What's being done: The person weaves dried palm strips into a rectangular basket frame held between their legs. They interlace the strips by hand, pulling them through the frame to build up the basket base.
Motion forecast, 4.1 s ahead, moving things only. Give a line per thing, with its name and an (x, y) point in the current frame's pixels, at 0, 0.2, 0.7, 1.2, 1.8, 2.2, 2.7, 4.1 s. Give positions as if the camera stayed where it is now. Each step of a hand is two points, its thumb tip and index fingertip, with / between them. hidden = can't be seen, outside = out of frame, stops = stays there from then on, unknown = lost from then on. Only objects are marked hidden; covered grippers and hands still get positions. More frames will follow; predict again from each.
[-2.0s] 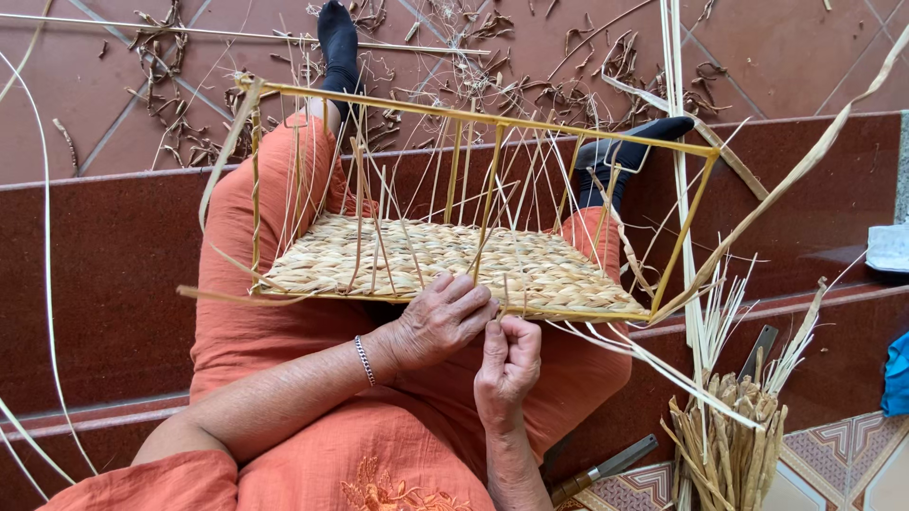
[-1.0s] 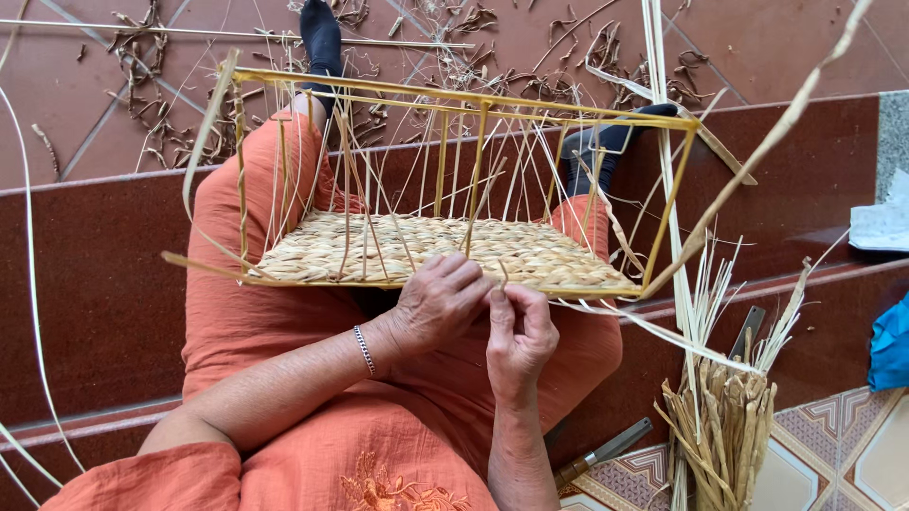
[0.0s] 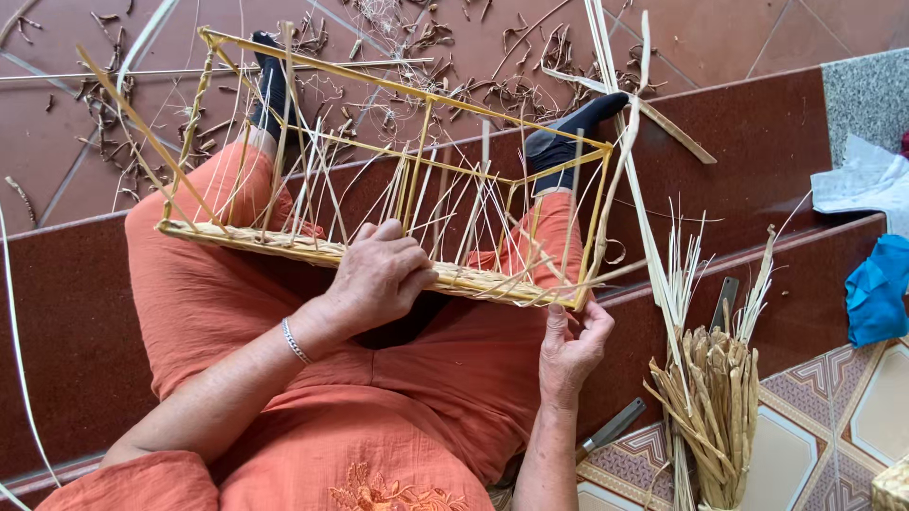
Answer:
rectangular yellow basket frame with woven base: (391, 187) (390, 191) (386, 205) (380, 211) (382, 215) (376, 209) stops
left hand: (435, 276)/(421, 274) (434, 283)/(430, 269) (440, 355)/(452, 330) (477, 308)/(470, 302) (471, 330)/(475, 311) (476, 331)/(467, 323) (478, 340)/(474, 327) (491, 330)/(466, 321)
right hand: (553, 304)/(583, 298) (556, 319)/(578, 321) (503, 299)/(510, 297) (503, 310)/(506, 304) (492, 308)/(501, 302) (525, 358)/(529, 349) (510, 336)/(515, 324) (509, 291)/(513, 294)

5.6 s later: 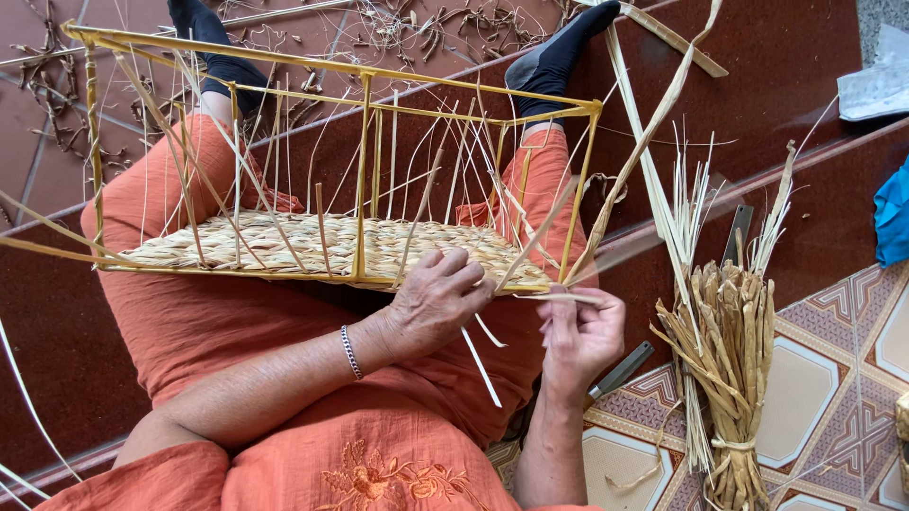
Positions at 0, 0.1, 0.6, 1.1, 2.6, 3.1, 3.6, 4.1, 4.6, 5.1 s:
rectangular yellow basket frame with woven base: (341, 170) (342, 172) (349, 184) (353, 193) (349, 135) (346, 119) (361, 125) (352, 131) (364, 137) (372, 143)
left hand: (476, 306)/(490, 284) (481, 310)/(495, 286) (500, 317)/(498, 303) (499, 326)/(509, 303) (524, 225)/(508, 220) (464, 241)/(446, 200) (462, 252)/(435, 193) (482, 248)/(509, 182) (519, 235)/(532, 192) (488, 242)/(481, 237)
right hand: (557, 288)/(574, 291) (545, 301)/(553, 287) (557, 310)/(541, 310) (537, 332)/(525, 327) (542, 241)/(551, 223) (514, 243)/(550, 184) (482, 233)/(508, 140) (437, 246)/(469, 184) (471, 227)/(478, 207) (487, 251)/(501, 226)

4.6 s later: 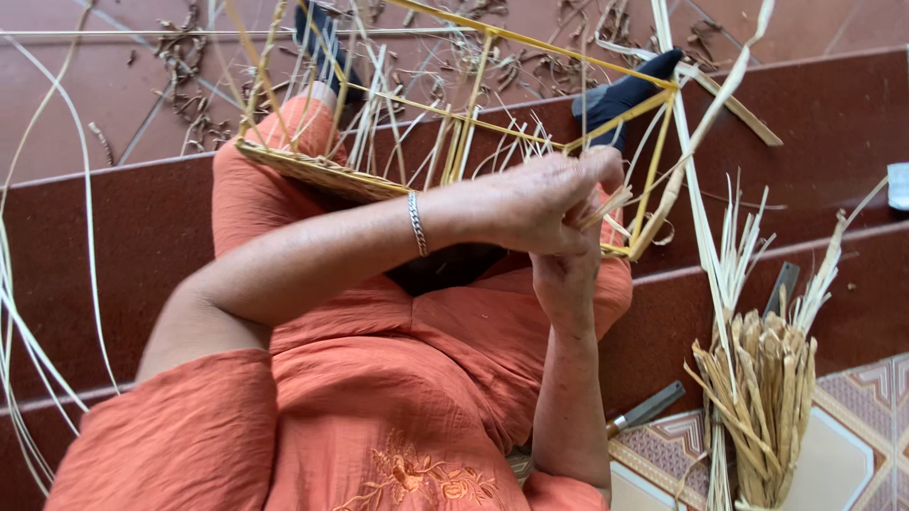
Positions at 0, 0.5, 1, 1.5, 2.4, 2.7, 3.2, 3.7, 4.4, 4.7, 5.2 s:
left hand: (577, 239)/(596, 200) (550, 237)/(544, 231) (503, 233)/(500, 225) (483, 253)/(505, 236) (524, 231)/(529, 232) (521, 229)/(522, 226) (518, 163)/(512, 172) (538, 129)/(559, 119) (523, 202)/(517, 181) (523, 183)/(526, 170) (498, 224)/(502, 210)
right hand: (530, 226)/(540, 210) (543, 249)/(559, 229) (525, 243)/(530, 236) (527, 239)/(534, 239) (538, 237)/(539, 252) (531, 247)/(541, 247) (589, 245)/(596, 233) (573, 261)/(590, 234) (581, 210)/(592, 209) (590, 212)/(621, 204) (599, 250)/(602, 255)

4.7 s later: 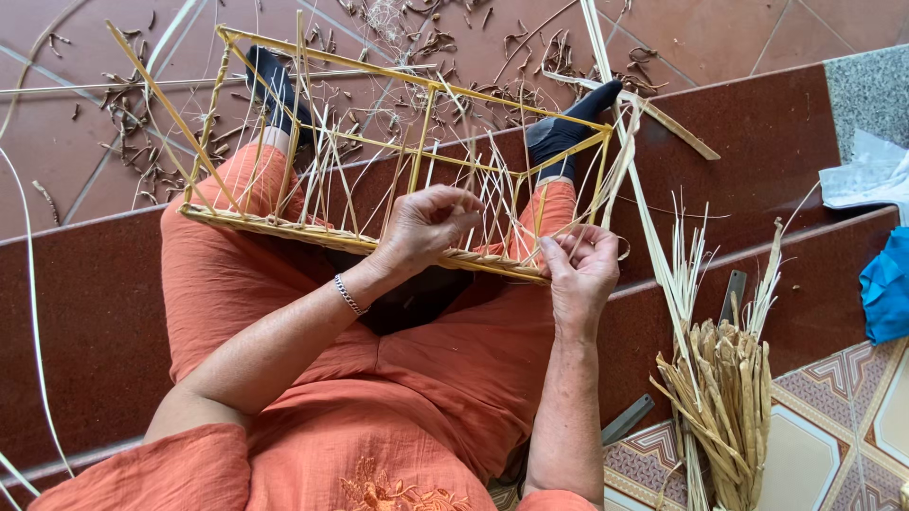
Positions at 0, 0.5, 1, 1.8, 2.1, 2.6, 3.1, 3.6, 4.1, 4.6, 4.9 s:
rectangular yellow basket frame with woven base: (401, 168) (396, 177) (399, 204) (397, 214) (398, 216) (399, 218) (399, 219) (397, 210) (407, 200) (424, 174) (424, 180)
left hand: (478, 216)/(480, 203) (456, 259)/(459, 245) (449, 289)/(458, 265) (451, 319)/(456, 309) (453, 327)/(457, 318) (455, 333)/(462, 317) (456, 331)/(460, 320) (470, 299)/(466, 279) (484, 266)/(482, 244) (506, 227)/(490, 170) (410, 271)/(408, 254)
right hand: (547, 239)/(575, 229) (554, 279)/(557, 283) (483, 282)/(497, 275) (475, 313)/(485, 313) (474, 319)/(485, 323) (475, 342)/(489, 352) (484, 347)/(500, 362) (496, 206)/(499, 218) (503, 181)/(507, 173) (538, 251)/(578, 232) (445, 280)/(447, 267)

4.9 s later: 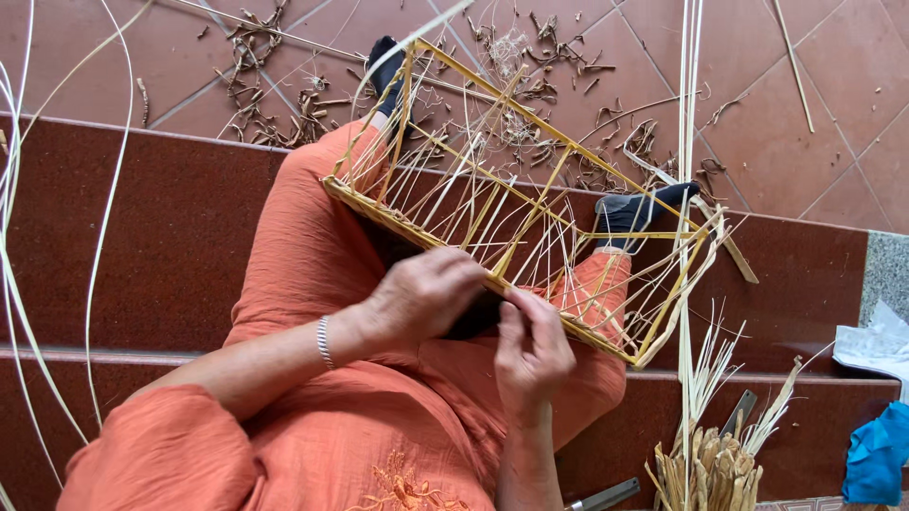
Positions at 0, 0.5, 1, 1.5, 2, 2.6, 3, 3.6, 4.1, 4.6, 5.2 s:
rectangular yellow basket frame with woven base: (523, 210) (526, 213) (520, 206) (513, 199) (512, 198) (501, 191) (495, 186) (497, 196) (480, 221) (472, 231) (472, 245)
left hand: (476, 286)/(483, 270) (457, 245)/(476, 224) (454, 232)/(470, 173) (441, 238)/(449, 198) (460, 286)/(480, 273) (498, 274)/(506, 251) (492, 270)/(494, 263) (497, 284)/(495, 278) (454, 324)/(480, 305) (447, 336)/(471, 320) (448, 349)/(463, 335)
right hand: (509, 306)/(516, 295) (479, 253)/(493, 226) (478, 242)/(492, 222) (487, 289)/(495, 275) (486, 300)/(496, 285) (487, 309)/(506, 285) (550, 324)/(560, 311) (521, 313)/(531, 303) (494, 332)/(492, 325) (495, 352)/(488, 348) (464, 354)/(465, 359)

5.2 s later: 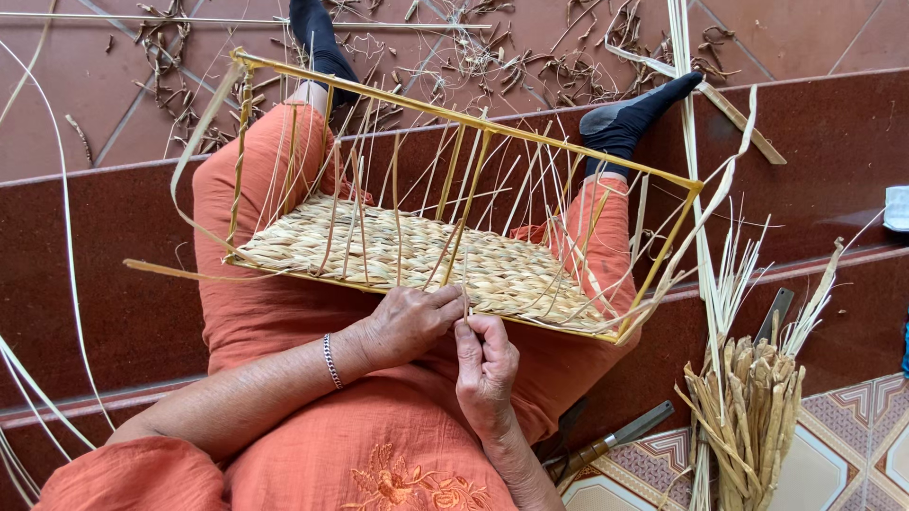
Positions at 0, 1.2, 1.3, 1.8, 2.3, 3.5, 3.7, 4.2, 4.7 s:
rectangular yellow basket frame with woven base: (447, 210) (437, 162) (437, 162) (440, 124) (443, 106) (459, 125) (465, 131) (497, 135) (495, 98)
left hand: (449, 321)/(461, 304) (469, 248)/(465, 236) (466, 248)/(464, 236) (476, 212)/(466, 203) (481, 189)/(468, 189) (336, 225)/(336, 218) (278, 186)/(282, 175) (281, 149)/(303, 155) (300, 181)/(306, 174)
right hand: (461, 326)/(463, 331) (582, 274)/(599, 260) (581, 276)/(595, 263) (606, 268)/(628, 254) (624, 228)/(646, 212) (561, 227)/(573, 227) (562, 227)/(576, 234) (662, 254)/(676, 247) (680, 183)/(697, 176)

